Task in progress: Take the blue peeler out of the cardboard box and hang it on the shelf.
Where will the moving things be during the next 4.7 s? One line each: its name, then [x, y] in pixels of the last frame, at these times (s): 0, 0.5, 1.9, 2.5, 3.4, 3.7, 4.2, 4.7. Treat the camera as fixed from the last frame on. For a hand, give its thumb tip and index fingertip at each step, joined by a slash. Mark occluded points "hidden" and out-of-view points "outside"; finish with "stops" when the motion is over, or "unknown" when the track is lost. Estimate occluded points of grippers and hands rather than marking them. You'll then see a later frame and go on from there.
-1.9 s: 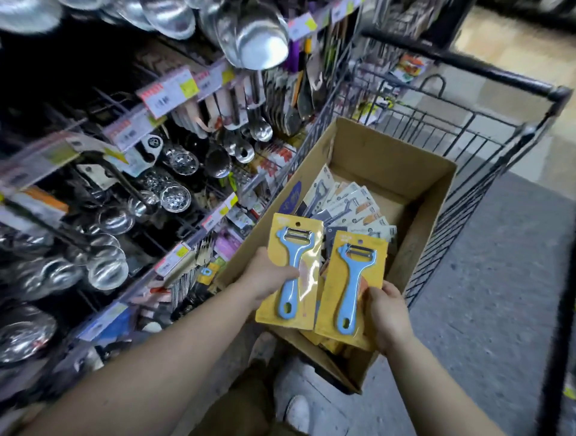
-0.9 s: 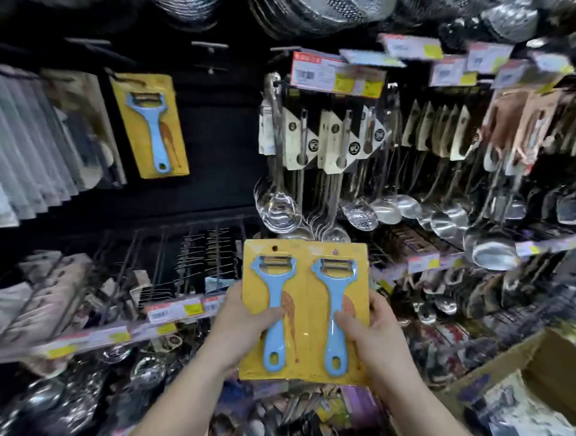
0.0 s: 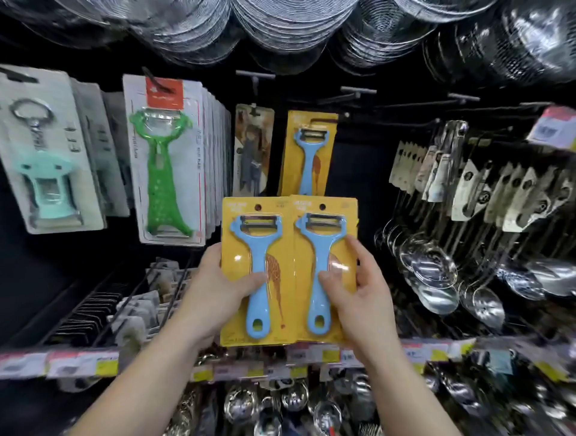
blue peeler on yellow card: [322, 268] [339, 224] [332, 177] [318, 161] hidden hidden hidden hidden
blue peeler on yellow card: [258, 270] [270, 228] [269, 203] [262, 205] [340, 185] [331, 182] [313, 166] [313, 161]
left hand: [267, 274]/[248, 250] [276, 231]/[257, 211] [283, 203]/[260, 189] [277, 206]/[253, 189] [346, 182]/[326, 163] [328, 216]/[313, 200] [313, 208]/[298, 202] [310, 260]/[285, 242]
right hand: [324, 271]/[350, 234] [337, 231]/[370, 187] [329, 185]/[353, 148] [316, 175]/[338, 142] [349, 223]/[389, 164] [339, 213]/[369, 163] [319, 193]/[345, 158] [325, 241]/[343, 211]

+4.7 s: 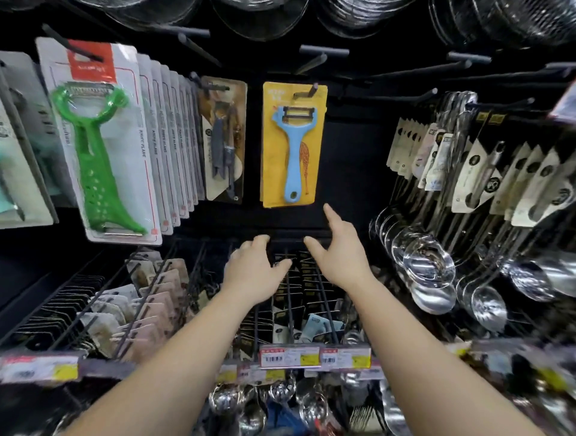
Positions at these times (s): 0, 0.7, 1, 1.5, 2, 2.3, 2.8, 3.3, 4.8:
left hand: [290, 257]/[265, 235] outside/[565, 412] outside outside outside outside outside outside outside
right hand: [306, 236]/[328, 201] outside outside outside outside outside outside outside outside

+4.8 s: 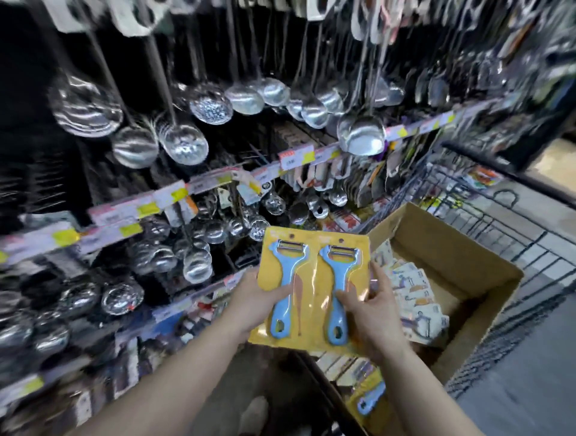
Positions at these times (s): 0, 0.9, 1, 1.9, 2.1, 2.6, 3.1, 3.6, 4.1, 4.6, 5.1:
blue peeler on yellow card: [340, 292] outside outside outside outside outside outside outside hidden hidden hidden
blue peeler on yellow card: [284, 288] outside outside outside outside outside outside outside outside outside outside
left hand: [293, 288]/[290, 282] outside outside outside outside outside outside outside outside outside outside
right hand: [333, 291]/[364, 259] outside outside outside outside outside outside outside outside outside outside

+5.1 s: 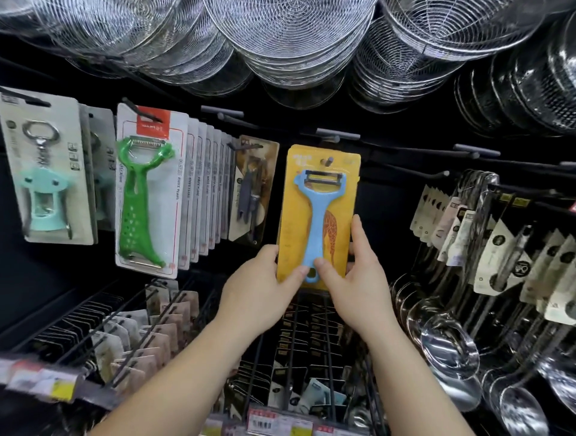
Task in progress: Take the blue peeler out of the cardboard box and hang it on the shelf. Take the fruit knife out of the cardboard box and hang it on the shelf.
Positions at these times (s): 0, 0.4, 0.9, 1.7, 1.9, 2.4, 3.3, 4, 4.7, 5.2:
blue peeler on yellow card: [317, 218] [314, 210] [315, 199] stops
left hand: [306, 262]/[294, 258] [298, 258]/[283, 254] [347, 434]/[340, 378] outside unknown
right hand: [314, 257]/[356, 209] [308, 256]/[347, 218] [383, 385]/[410, 347] unknown

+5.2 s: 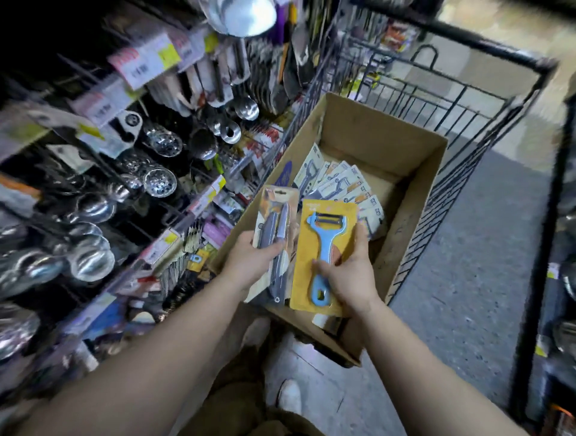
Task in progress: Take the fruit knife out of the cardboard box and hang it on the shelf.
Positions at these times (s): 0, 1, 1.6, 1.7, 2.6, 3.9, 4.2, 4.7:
blue peeler on yellow card: [324, 257] outside hidden hidden hidden hidden hidden hidden

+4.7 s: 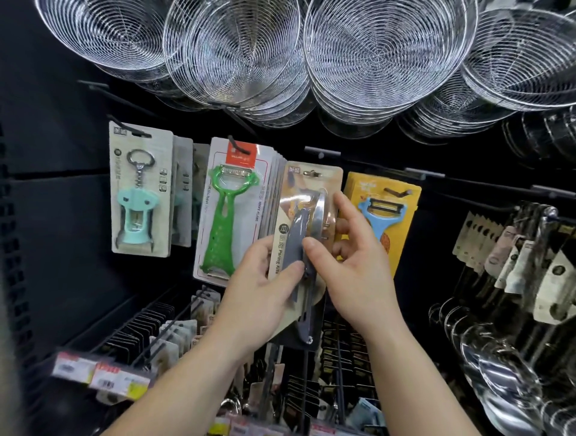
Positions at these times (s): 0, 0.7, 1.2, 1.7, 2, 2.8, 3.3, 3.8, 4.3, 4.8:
gray fruit knife on card: [304, 252] [305, 255] [307, 223] [305, 217] [305, 210] hidden hidden hidden hidden hidden
left hand: [297, 263]/[299, 236] [304, 264]/[301, 237] [309, 282]/[285, 242] [297, 296]/[281, 261] [291, 362]/[282, 327] outside outside outside outside unknown
right hand: [306, 242]/[335, 189] [308, 226]/[338, 187] [310, 212]/[322, 186] [296, 248]/[318, 219] [298, 331]/[312, 310] outside unknown

